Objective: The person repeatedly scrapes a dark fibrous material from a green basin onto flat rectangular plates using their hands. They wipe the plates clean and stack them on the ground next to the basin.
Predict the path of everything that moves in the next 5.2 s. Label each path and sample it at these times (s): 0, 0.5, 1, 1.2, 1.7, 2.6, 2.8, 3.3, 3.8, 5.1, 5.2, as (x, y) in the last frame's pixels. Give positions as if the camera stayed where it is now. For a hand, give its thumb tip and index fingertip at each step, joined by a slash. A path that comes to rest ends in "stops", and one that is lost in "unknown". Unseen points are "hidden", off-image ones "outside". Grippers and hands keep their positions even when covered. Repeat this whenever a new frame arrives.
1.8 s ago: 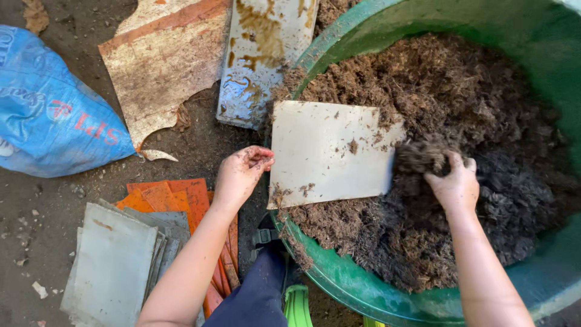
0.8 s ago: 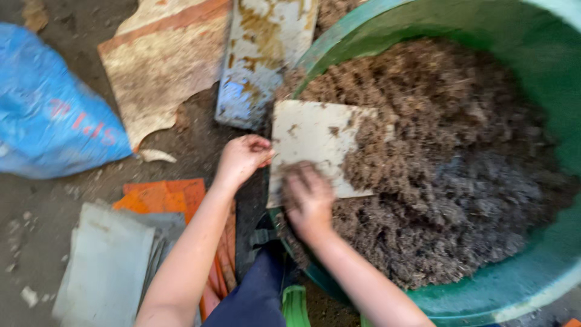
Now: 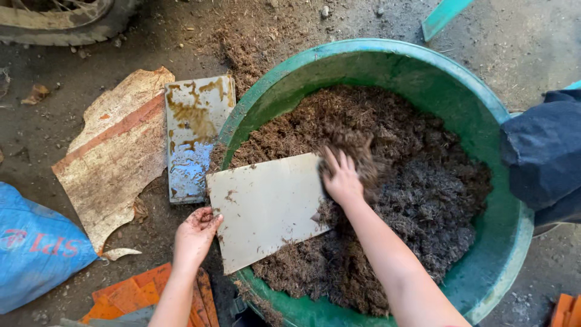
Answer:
off-white rectangular plate: (271, 209) (295, 182) (306, 163) (329, 174) (283, 194) (285, 202) (285, 203) (276, 204) (293, 192) stops
clump of dark brown fibre: (350, 154) hidden hidden hidden hidden (348, 160) (325, 188) (339, 150) hidden hidden hidden
left hand: (220, 218)/(214, 212) (238, 123)/(215, 104) (272, 139)/(275, 113) (270, 185)/(303, 183) (215, 215)/(209, 203) (236, 224)/(229, 212) (238, 224)/(231, 212) (240, 226)/(228, 215) (247, 207)/(241, 196) stops
right hand: (323, 172)/(327, 145) (338, 224)/(347, 201) (346, 230)/(358, 197) (346, 228)/(356, 195) (361, 221)/(362, 191) (328, 165)/(334, 147) (314, 190)/(315, 178) (325, 159)/(332, 139) (337, 227)/(348, 229) (286, 263)/(300, 236) (291, 268)/(302, 242)

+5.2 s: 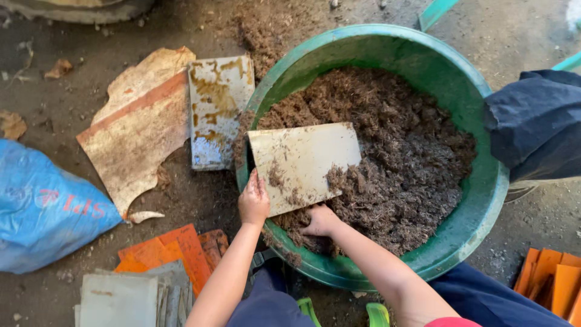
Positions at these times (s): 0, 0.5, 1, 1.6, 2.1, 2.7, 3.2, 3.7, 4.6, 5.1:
off-white rectangular plate: (303, 167) (307, 157) (311, 163) (306, 170) (305, 166) (299, 171) (302, 171) (303, 153) (304, 157) (297, 164)
clump of dark brown fibre: hidden (306, 176) (282, 120) (338, 125) (275, 172) (325, 163) (297, 182) (259, 144) (265, 154) (349, 156)
left hand: (263, 177)/(256, 166) (267, 172)/(262, 163) (267, 177)/(261, 168) (268, 183)/(261, 173) (262, 185)/(257, 180) (261, 183)/(255, 180) (257, 180)/(250, 169) (260, 179)/(245, 164) (263, 185)/(256, 169) (264, 186)/(254, 177)
right hand: (299, 235)/(308, 214) (299, 202)/(299, 177) (279, 138)/(272, 129) (331, 120)/(335, 119) (274, 185)/(271, 175) (315, 160)/(327, 139) (295, 205)/(288, 190) (260, 160)/(258, 145) (263, 154)/(257, 138) (339, 148)/(330, 149)

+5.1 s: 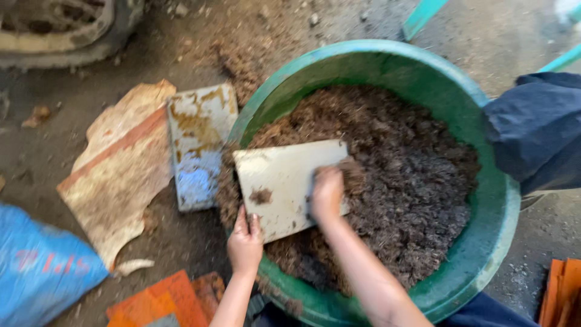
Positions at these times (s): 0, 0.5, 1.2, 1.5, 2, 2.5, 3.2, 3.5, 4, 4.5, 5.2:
off-white rectangular plate: (290, 189) (266, 208) (285, 201) (287, 201) (287, 201) (281, 204) (288, 191) (313, 175) (356, 171) (390, 102) (305, 196)
clump of dark brown fibre: (343, 177) (323, 180) (352, 229) (326, 213) (318, 219) (342, 157) hidden hidden hidden hidden hidden
left hand: (257, 217)/(247, 208) (227, 245)/(217, 243) (233, 228)/(225, 232) (247, 220)/(232, 223) (247, 219)/(232, 227) (248, 221)/(234, 229) (251, 199)/(237, 203) (297, 164)/(283, 146) (345, 150)/(330, 140) (294, 64)/(282, 17) (277, 162)/(268, 140)
right hand: (332, 170)/(323, 172) (307, 188)/(305, 173) (340, 254)/(353, 228) (307, 232)/(321, 208) (315, 224)/(319, 209) (326, 157)/(335, 145) (337, 202)/(339, 181) (371, 178)/(359, 152) (395, 198)/(385, 172) (393, 188)/(383, 158) (391, 183)/(381, 155)

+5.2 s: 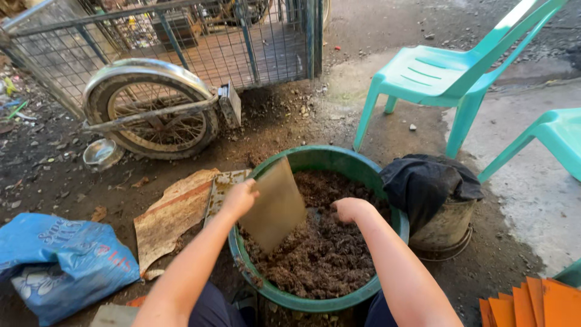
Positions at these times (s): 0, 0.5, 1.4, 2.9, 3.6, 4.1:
off-white rectangular plate: (272, 205) (230, 191) (178, 189) outside outside outside
left hand: (262, 191)/(260, 181) (203, 184)/(202, 172) (139, 192)/(131, 191) (209, 245)/(205, 241) outside outside
right hand: (330, 217)/(328, 206) (343, 214)/(329, 205) (328, 219)/(327, 207) (291, 304)/(289, 283) (310, 311)/(302, 282) (310, 312)/(306, 289)

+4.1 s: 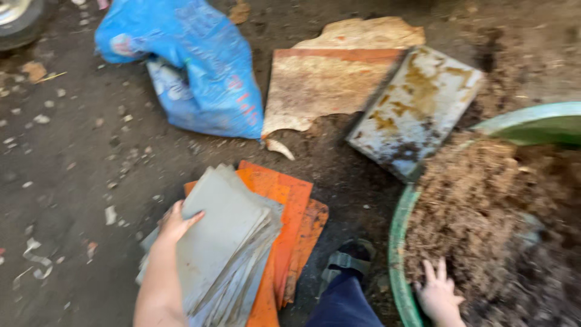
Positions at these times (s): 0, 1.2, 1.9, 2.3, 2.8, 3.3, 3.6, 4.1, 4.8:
off-white rectangular plate: (216, 229) (269, 232) stops
brown-stained rectangular plate: (416, 111) (416, 111) (416, 111) (419, 109) (413, 105) (388, 100) (390, 100) (514, 57) outside
left hand: (208, 213)/(183, 196) (358, 127)/(345, 137) (346, 128)/(339, 128) (341, 132)/(334, 126) (382, 152)/(372, 159) (339, 121)/(323, 121) (331, 113)/(320, 108) (340, 37)/outside (516, 79)/(532, 57)
right hand: (410, 279)/(422, 254) (387, 275)/(398, 254) (388, 278)/(398, 256) (389, 278)/(399, 257) (395, 281)/(406, 258) (396, 281)/(406, 259) (394, 276)/(405, 253) (387, 265)/(399, 242) (381, 269)/(391, 246)

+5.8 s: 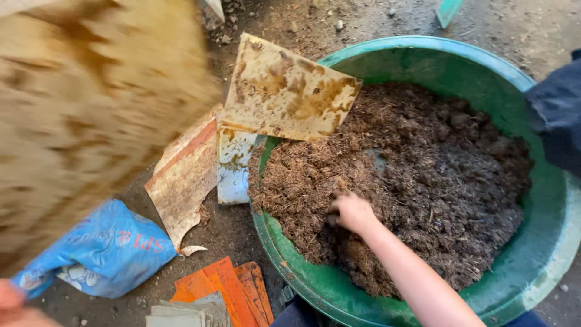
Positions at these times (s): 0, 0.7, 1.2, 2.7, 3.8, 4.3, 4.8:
brown-stained rectangular plate: (91, 109) (221, 167) (288, 172) (334, 205) (332, 210) (336, 205) (312, 211)
clump of dark brown fibre: hidden hidden hidden (365, 198) (382, 158) (386, 193) (386, 177)
left hand: (13, 215)/outside (176, 229)/(157, 227) (243, 207)/(231, 202) (298, 233)/(284, 218) (302, 236)/(286, 221) (301, 233)/(287, 222) (270, 234)/(255, 217)
right hand: (333, 224)/(324, 211) (320, 238)/(327, 216) (348, 266)/(346, 246) (362, 216)/(358, 195) (370, 163)/(377, 154) (387, 190)/(406, 191) (380, 182)/(375, 170)

